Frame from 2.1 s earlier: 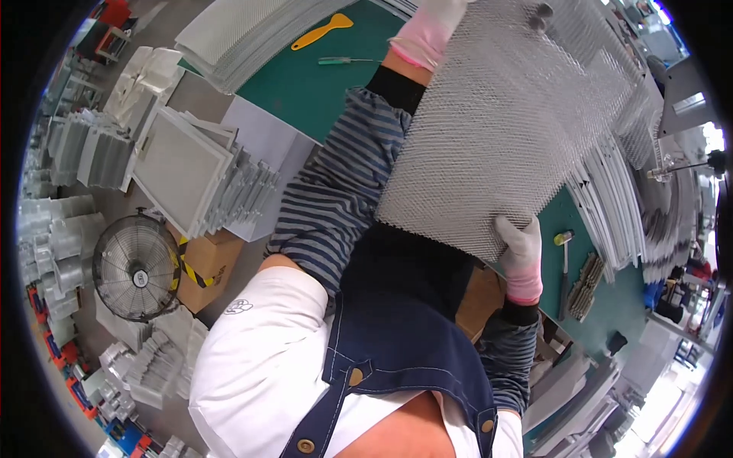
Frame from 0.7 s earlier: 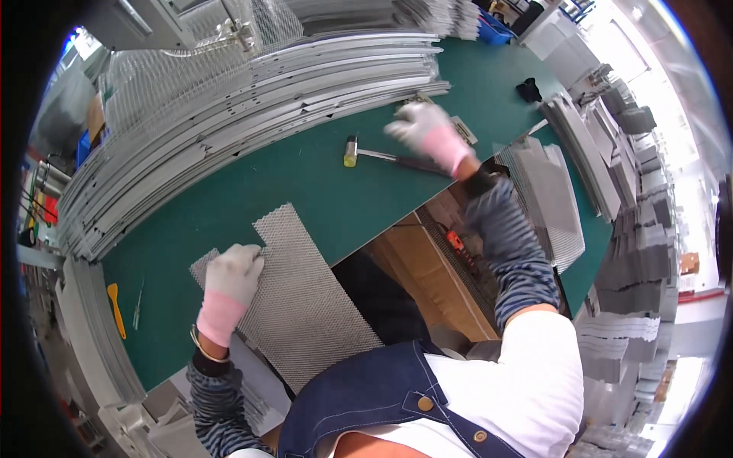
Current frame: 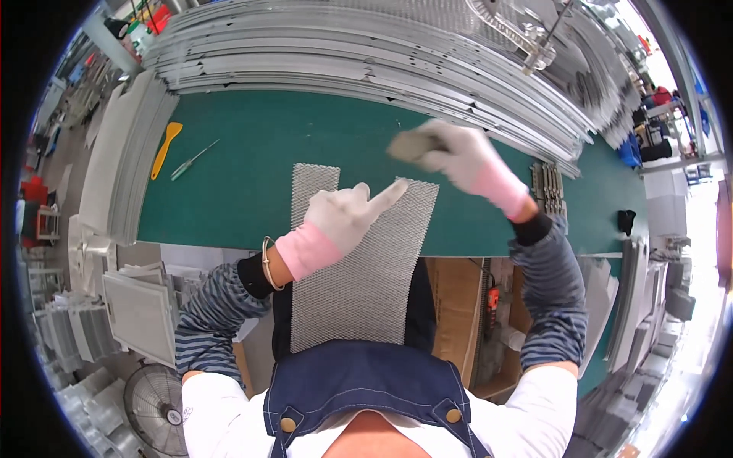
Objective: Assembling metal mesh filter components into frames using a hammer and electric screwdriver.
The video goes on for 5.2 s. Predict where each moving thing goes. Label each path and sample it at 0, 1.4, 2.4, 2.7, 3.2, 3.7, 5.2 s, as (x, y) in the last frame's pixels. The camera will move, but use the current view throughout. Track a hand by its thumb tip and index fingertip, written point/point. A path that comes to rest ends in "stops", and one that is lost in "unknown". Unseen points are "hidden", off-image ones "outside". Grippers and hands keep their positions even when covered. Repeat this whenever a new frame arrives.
notched metal mesh sheet: (357, 269) (354, 261) (354, 259) (350, 247) (365, 239) (360, 253) (342, 257)
olive-gray rectangular latch: (412, 145) (362, 160) (363, 181) (362, 165) (361, 152) (362, 173) (380, 193)
left hand: (368, 210)/(399, 176) (335, 176)/(331, 174) (341, 168)/(355, 151) (316, 126)/(321, 93) (309, 309)/(313, 305) (273, 274)/(272, 263) (313, 187)/(323, 159)
right hand: (441, 156)/(431, 133) (379, 162)/(370, 154) (377, 213)/(381, 191) (376, 182)/(373, 134) (407, 299)/(404, 282) (392, 329)/(394, 303) (473, 119)/(473, 105)

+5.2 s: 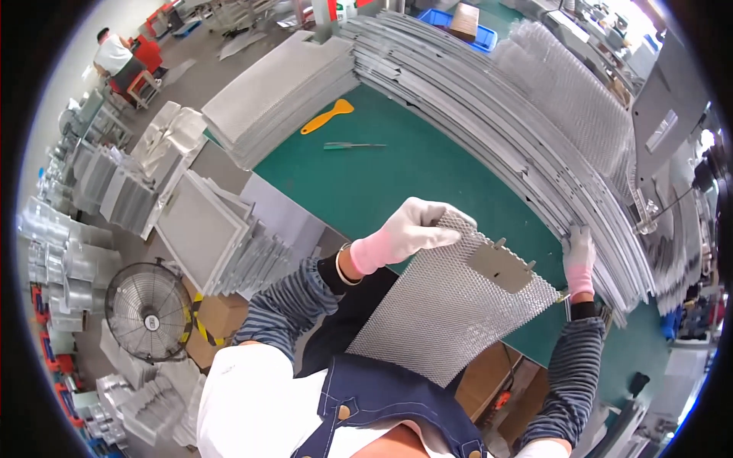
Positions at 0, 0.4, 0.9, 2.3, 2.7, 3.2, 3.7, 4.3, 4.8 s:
notched metal mesh sheet: (447, 300) (452, 301) (460, 319) (457, 336) (461, 348) (470, 336) (498, 326) (476, 132) outside
olive-gray rectangular latch: (500, 267) (499, 262) (509, 281) (509, 297) (499, 305) (539, 309) (550, 292) outside hidden
aluminum frame strip: hidden (536, 152) (501, 171) (496, 260) (508, 278) (542, 272) (552, 252) outside hidden
left hand: (456, 236)/(470, 219) (450, 233)/(466, 225) (462, 251)/(482, 227) (452, 258)/(461, 204) (444, 248)/(462, 222) (498, 235)/(508, 215) (423, 320)/(418, 318) (361, 124)/(370, 135) (202, 50)/(247, 22)
right hand: (567, 238)/(572, 226) (589, 220)/(592, 212) (603, 305)/(610, 286) (565, 327)/(557, 298) (551, 344)/(556, 289) (544, 302)/(548, 289) (559, 284)/(557, 281) (630, 46)/(617, 48) (502, 29)/(492, 27)

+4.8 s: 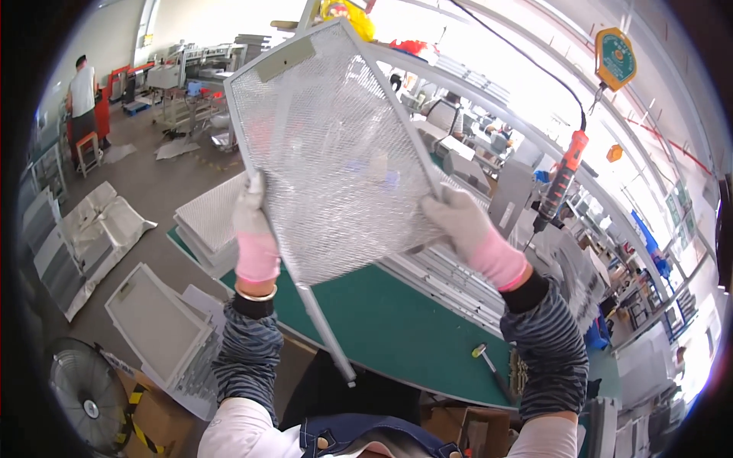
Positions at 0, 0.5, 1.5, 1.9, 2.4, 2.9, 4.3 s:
notched metal mesh sheet: (332, 160) (381, 382) (393, 397) (414, 384) (434, 328) (438, 402) (420, 403)
olive-gray rectangular latch: (285, 60) (309, 348) (328, 370) (380, 333) (480, 302) (497, 416) hidden
aluminum frame strip: (282, 46) (300, 340) (319, 369) (376, 324) (495, 293) (507, 417) (485, 424)
left hand: (257, 174)/(278, 164) (314, 419)/(322, 415) (426, 382)/(413, 373) (329, 359)/(326, 367) (393, 291)/(395, 278) (402, 362)/(391, 357) (379, 351)/(385, 340)
right hand: (417, 201)/(410, 195) (455, 379)/(443, 377) (448, 399)/(442, 379) (468, 404)/(469, 405) (399, 412)/(411, 404) (460, 381)/(468, 382) (401, 378)/(409, 361)

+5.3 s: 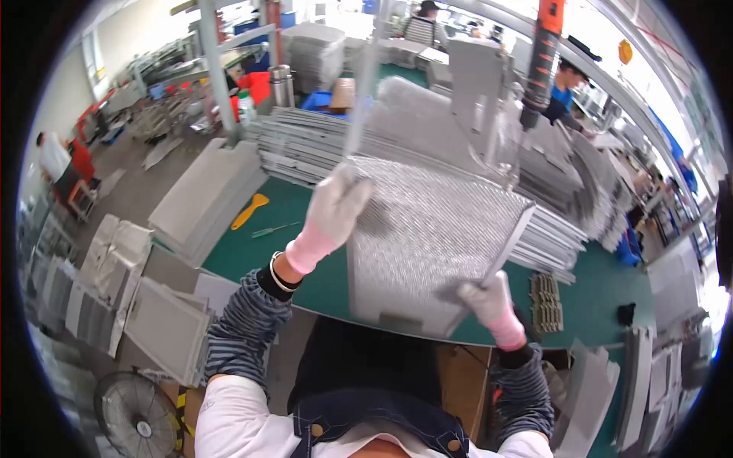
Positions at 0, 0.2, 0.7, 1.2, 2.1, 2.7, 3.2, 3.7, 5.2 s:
notched metal mesh sheet: (433, 240) (400, 308) (377, 324) (390, 323) (389, 332) (419, 322) (387, 232) (359, 204) (353, 215)
olive-gray rectangular latch: (399, 323) hidden hidden hidden hidden (372, 388) (322, 202) (314, 180) hidden
aluminum frame strip: (399, 332) (330, 333) (316, 331) (328, 329) (332, 341) (351, 388) (314, 200) (308, 176) (332, 185)
yellow-faced hammer: (515, 304) (515, 304) (515, 304) (515, 304) (515, 304) (515, 304) (515, 304) (496, 287) (483, 261)
left hand: (376, 197)/(363, 202) (366, 242)/(361, 233) (389, 281)/(431, 260) (421, 280)/(420, 270) (428, 290)/(422, 279) (341, 336)/(336, 331) (316, 175)/(311, 165) (435, 254)/(433, 217) (414, 264)/(400, 248)
right hand: (463, 277)/(457, 271) (462, 245)/(457, 244) (430, 272)/(428, 250) (443, 290)/(472, 257) (447, 287)/(458, 274) (510, 291)/(501, 277) (485, 258)/(484, 258) (488, 291)/(494, 280) (473, 267)/(469, 258)

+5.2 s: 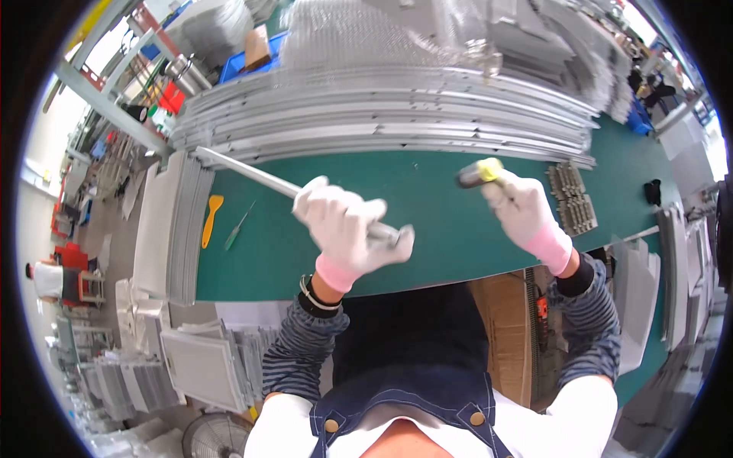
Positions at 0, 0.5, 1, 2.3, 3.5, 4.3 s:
notched metal mesh sheet: (292, 192) (301, 228) (300, 185) (295, 178) (289, 195) (386, 264)
olive-gray rectangular latch: hidden (242, 175) hidden (238, 168) hidden (355, 188)
aluminum frame strip: (246, 171) (236, 171) (243, 159) (229, 165) (237, 171) (355, 174)
yellow-faced hammer: (495, 183) (522, 197) stops
electric screwdriver with gray screw feeder: (458, 25) (507, 49) hidden outside hidden outside
left hand: (400, 221)/(372, 210) (345, 310)/(308, 273) (393, 249)/(373, 223) (439, 208)/(422, 189) (410, 267)/(379, 252) (337, 203)/(326, 187)
right hand: (483, 193)/(475, 181) (586, 78)/(580, 71) unknown

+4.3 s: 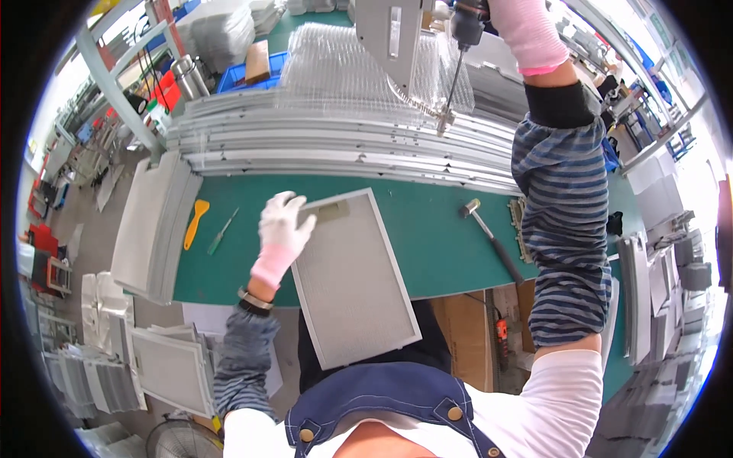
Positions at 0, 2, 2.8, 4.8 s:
notched metal mesh sheet: (353, 281) (375, 296) (394, 303) (336, 259)
olive-gray rectangular latch: (329, 212) (384, 267) hidden (232, 248)
aluminum frame strip: (330, 199) (383, 252) (405, 271) (205, 233)
electric screwdriver with gray screw feeder: (441, 29) (408, 133) (374, 173) (437, 81)
left hand: (312, 223)/(303, 209) (371, 263)/(355, 253) (384, 278)/(376, 260) (225, 248)/(227, 235)
right hand: outside outside (414, 96)/(403, 76) (455, 44)/(466, 10)

